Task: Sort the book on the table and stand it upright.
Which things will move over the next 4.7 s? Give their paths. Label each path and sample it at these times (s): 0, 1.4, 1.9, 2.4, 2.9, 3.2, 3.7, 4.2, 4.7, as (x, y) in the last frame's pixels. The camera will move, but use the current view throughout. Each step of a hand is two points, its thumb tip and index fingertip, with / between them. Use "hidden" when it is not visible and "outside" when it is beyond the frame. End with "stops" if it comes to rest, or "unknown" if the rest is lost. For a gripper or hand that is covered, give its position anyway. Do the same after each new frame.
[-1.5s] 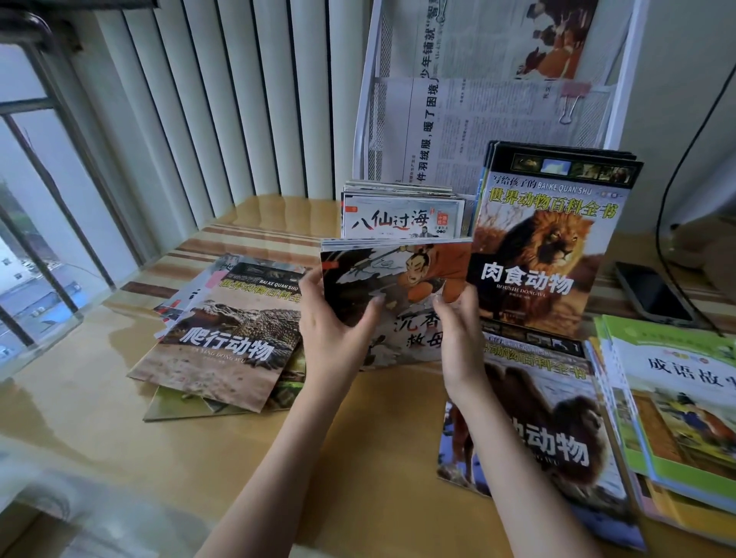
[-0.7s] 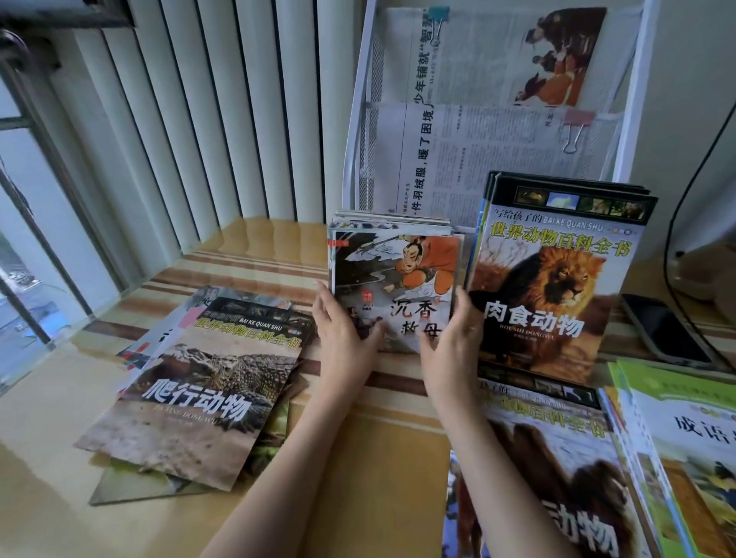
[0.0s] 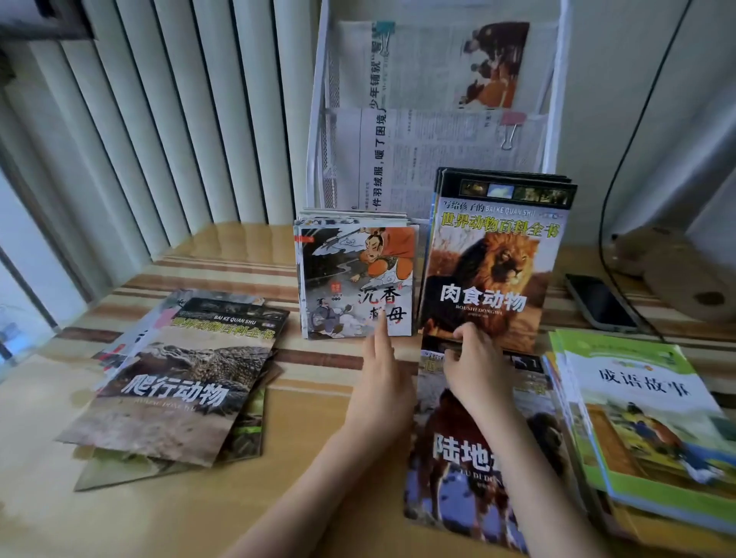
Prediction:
camel cover book (陆地动物): (489, 443) (489, 269) (493, 271) (493, 271) (493, 271) (493, 271) hidden hidden hidden
crocodile cover book (爬行动物): (184, 377) (184, 377) (194, 375) (199, 368) (233, 296) (478, 255) (494, 263) stops
pink idiom book (成语填字): (155, 328) (155, 328) (155, 328) (155, 328) (155, 328) (155, 328) (155, 328) (155, 328) (176, 363)
left hand: (400, 368)/(382, 307) (461, 324)/(449, 274) (188, 327)/(162, 317) (204, 360)/(172, 368) (201, 315)/(167, 292) (419, 299)/(378, 235) (468, 325)/(466, 269) (436, 325)/(430, 295) (192, 364)/(133, 366)
right hand: (450, 347)/(454, 333) (480, 332)/(493, 279) (255, 388)/(278, 366) (217, 383)/(281, 339) (289, 339)/(326, 279) (498, 300)/(553, 264) (492, 327)/(513, 274) (452, 310)/(454, 289) (201, 385)/(213, 357)

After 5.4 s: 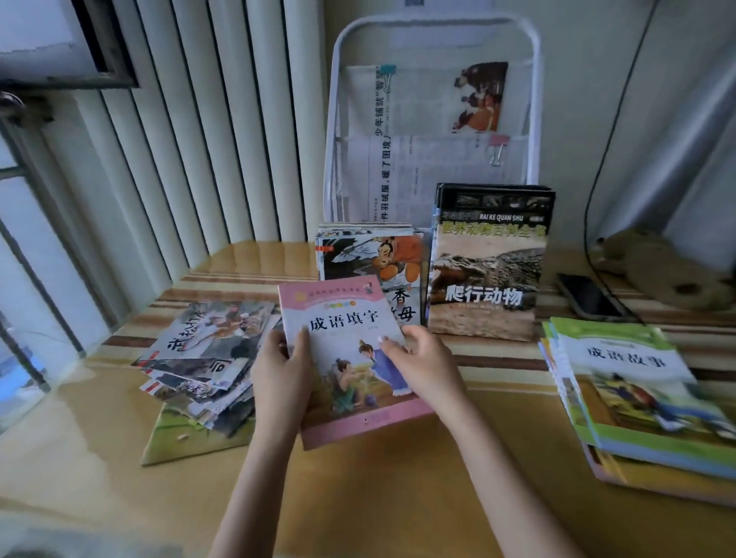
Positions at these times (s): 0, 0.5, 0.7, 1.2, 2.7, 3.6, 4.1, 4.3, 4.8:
pink idiom book (成语填字): (348, 357) (648, 371) (626, 377) (635, 381) (411, 392) (407, 388) stops
stack of idiom books with green cover (成语故事): (638, 397) (638, 397) (638, 397) (721, 480) (346, 468) (347, 433) stops
storybooks with tiger cover (武松打虎): (209, 351) (209, 351) (209, 351) (209, 351) (209, 351) (209, 351) (237, 348) (229, 354) (188, 275)
left hand: (300, 323)/(301, 345) (619, 370)/(568, 347) (606, 365)/(552, 343) (613, 359)/(581, 349) (380, 327)/(367, 349) (156, 343)/(126, 350) (203, 337)/(164, 328) (208, 347)/(193, 339) (173, 324)/(126, 306)
right hand: (379, 334)/(391, 328) (688, 355)/(692, 365) (663, 377)/(659, 375) (670, 379)/(662, 370) (415, 331)/(426, 350) (206, 315)/(212, 281) (209, 323)/(240, 321) (212, 310)/(250, 306) (202, 263)/(211, 252)

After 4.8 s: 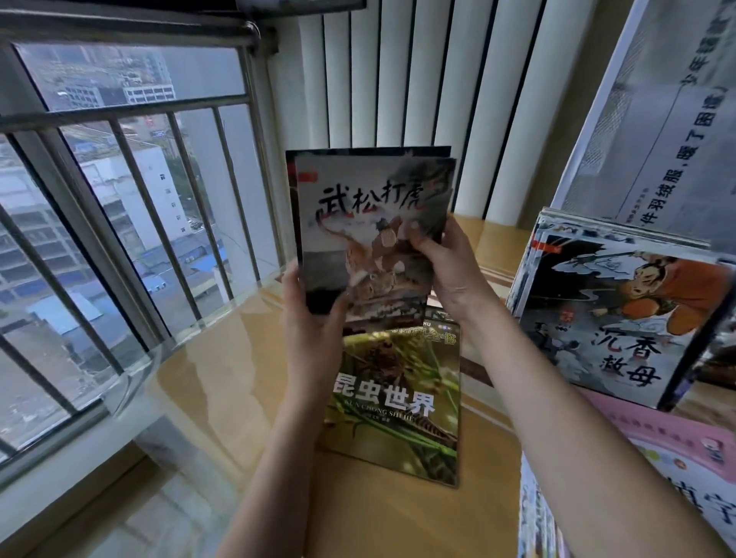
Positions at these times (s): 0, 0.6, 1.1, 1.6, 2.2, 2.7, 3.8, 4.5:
storybooks with tiger cover (武松打虎): (370, 236) (356, 274) (618, 248) (607, 316) (606, 327) stops
green insect book (昆虫世界): (393, 397) (393, 397) (393, 397) (393, 397) (389, 390) (643, 231) outside outside
left hand: (349, 293)/(312, 259) (347, 303)/(285, 262) (542, 284)/(507, 195) (515, 333)/(505, 285) (344, 333)/(334, 352) (542, 184)/(543, 215) outside unknown
right hand: (397, 231)/(406, 218) (381, 259)/(394, 241) (648, 250)/(727, 229) (628, 316)/(666, 301) (400, 377)/(447, 328) (734, 256)/outside outside unknown

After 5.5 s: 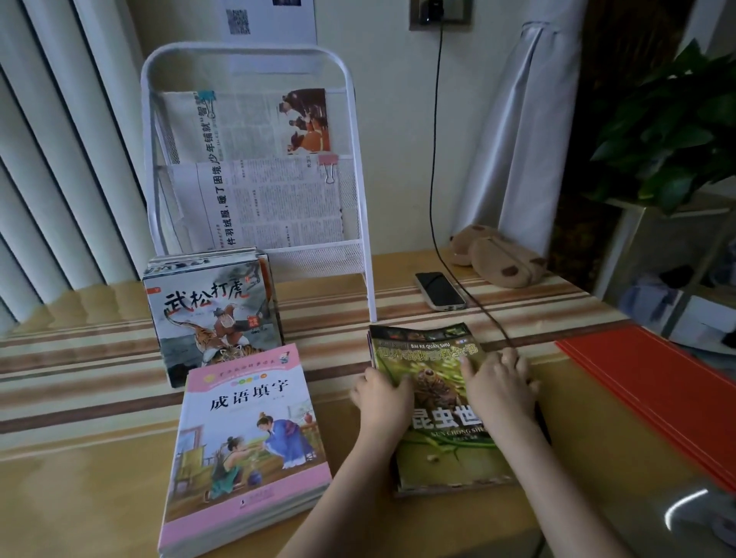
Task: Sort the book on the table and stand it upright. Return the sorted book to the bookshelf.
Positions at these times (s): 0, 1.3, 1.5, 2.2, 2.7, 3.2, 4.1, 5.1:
pink idiom book (成语填字): (244, 434) (289, 409) (329, 398) stops
stack of idiom books with green cover (成语故事): (247, 525) (306, 497) (351, 480) (303, 453) stops
storybooks with tiger cover (武松打虎): (214, 322) (214, 322) (214, 322) (226, 321) (140, 333) (66, 445) (120, 465) (165, 426)
green insect book (昆虫世界): (443, 405) (450, 381) stops
stack of animal books with lion cover (肉食动物): (449, 489) (384, 365) stops
stack of folk-tale booklets (八仙过海): (205, 260) (205, 260) (205, 260) (212, 259) (111, 254) (19, 363) (128, 549) (138, 519)
left hand: (404, 377)/(380, 376) (235, 407)/(224, 378) (279, 393)/(269, 367) (198, 299)/(185, 306) (99, 311)/(68, 309) outside (86, 423)/(63, 463) (179, 220)/(159, 220)
right hand: (466, 352)/(495, 348) (296, 385)/(307, 342) (331, 377)/(339, 343) (216, 299)/(252, 295) (149, 310)/(176, 287) (74, 366)/(130, 342) (112, 395)/(178, 420) (350, 196)/(377, 187)

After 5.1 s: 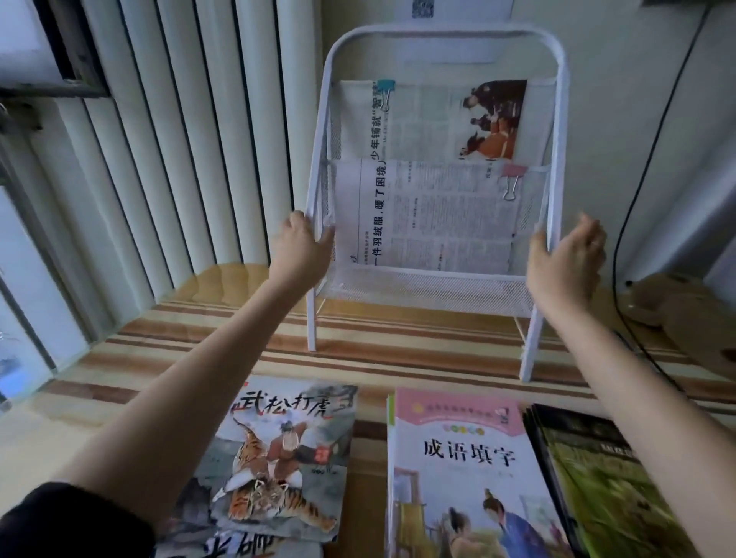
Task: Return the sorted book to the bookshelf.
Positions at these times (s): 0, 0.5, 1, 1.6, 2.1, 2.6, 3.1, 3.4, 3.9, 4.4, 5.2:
pink idiom book (成语填字): (471, 489) (471, 489) (471, 489) (471, 489) (471, 489) (471, 489) (471, 489) (471, 489) (471, 489) (462, 487) (441, 462)
stack of idiom books with green cover (成语故事): (390, 489) (390, 489) (390, 489) (390, 489) (390, 489) (390, 489) (390, 489) (390, 489) (390, 489) outside (435, 310)
storybooks with tiger cover (武松打虎): (276, 458) (276, 458) (276, 458) (190, 488) (212, 507) stops
white mesh book rack with clipped newspapers: (435, 190) (435, 190) (438, 202) (442, 205) (442, 205) (440, 208) (444, 213) (443, 219) (446, 205) stops
left hand: (333, 225)/(311, 221) (313, 220)/(310, 230) (295, 246)/(297, 258) (214, 416)/(228, 387) (295, 228)/(282, 224) (294, 206)/(291, 197) (284, 213)/(283, 201) (288, 214)/(280, 198) (388, 404)/(380, 371) (396, 416)/(406, 425) (437, 401)/(377, 319)
right hand: (541, 224)/(577, 217) (553, 236)/(552, 257) (570, 260)/(591, 266) (189, 500)/(209, 428) (451, 261)/(468, 220) (452, 302)/(476, 316) (456, 313)/(492, 337) (460, 317)/(487, 338) (480, 419)/(516, 393) (464, 437)/(489, 414) (481, 422)/(474, 346)

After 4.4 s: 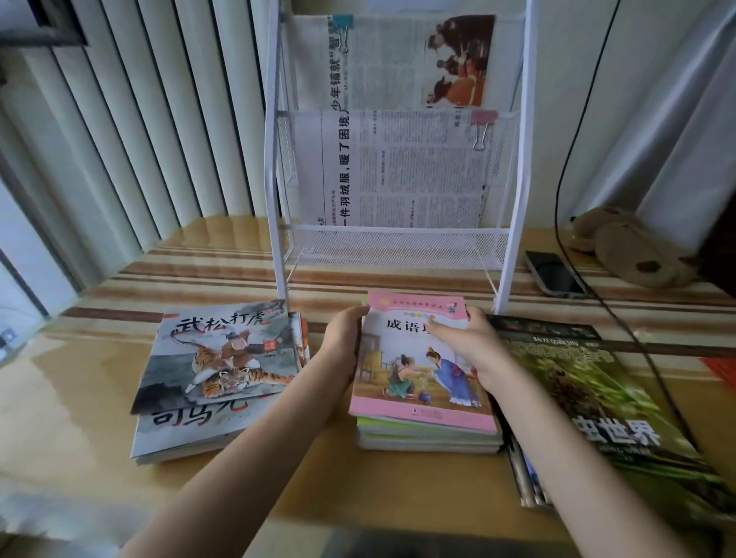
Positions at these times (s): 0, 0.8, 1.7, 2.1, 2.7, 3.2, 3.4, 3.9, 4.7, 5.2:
pink idiom book (成语填字): (420, 359) (394, 309) (331, 169) (333, 181) (331, 181) (331, 185) (321, 190) stops
stack of idiom books with green cover (成语故事): (425, 435) (397, 224) (330, 85) (337, 110) (349, 112) (364, 137) (370, 147) (386, 173) stops
storybooks with tiger cover (武松打虎): (219, 354) (219, 354) (219, 354) (219, 354) (219, 354) (219, 354) (219, 354) (215, 359) (224, 366) (195, 297)
stack of folk-tale booklets (八仙过海): (207, 428) (207, 428) (207, 428) (207, 428) (207, 428) (207, 428) (207, 428) (207, 428) (236, 434) (225, 423)
left hand: (368, 310)/(378, 321) (389, 265)/(348, 224) (322, 124)/(289, 107) (325, 141)/(280, 106) (328, 88)/(316, 131) (332, 99)/(324, 116) (319, 128)/(287, 73) (203, 312)/(164, 295) (203, 339)/(197, 329) (197, 287)/(146, 217)
right hand: (422, 324)/(443, 311) (418, 274)/(424, 244) (343, 150)/(371, 117) (339, 153)/(362, 125) (347, 105)/(362, 93) (353, 143)/(343, 103) (340, 169)/(337, 122) (271, 333)/(298, 310) (261, 344)/(294, 301) (260, 288)/(273, 260)

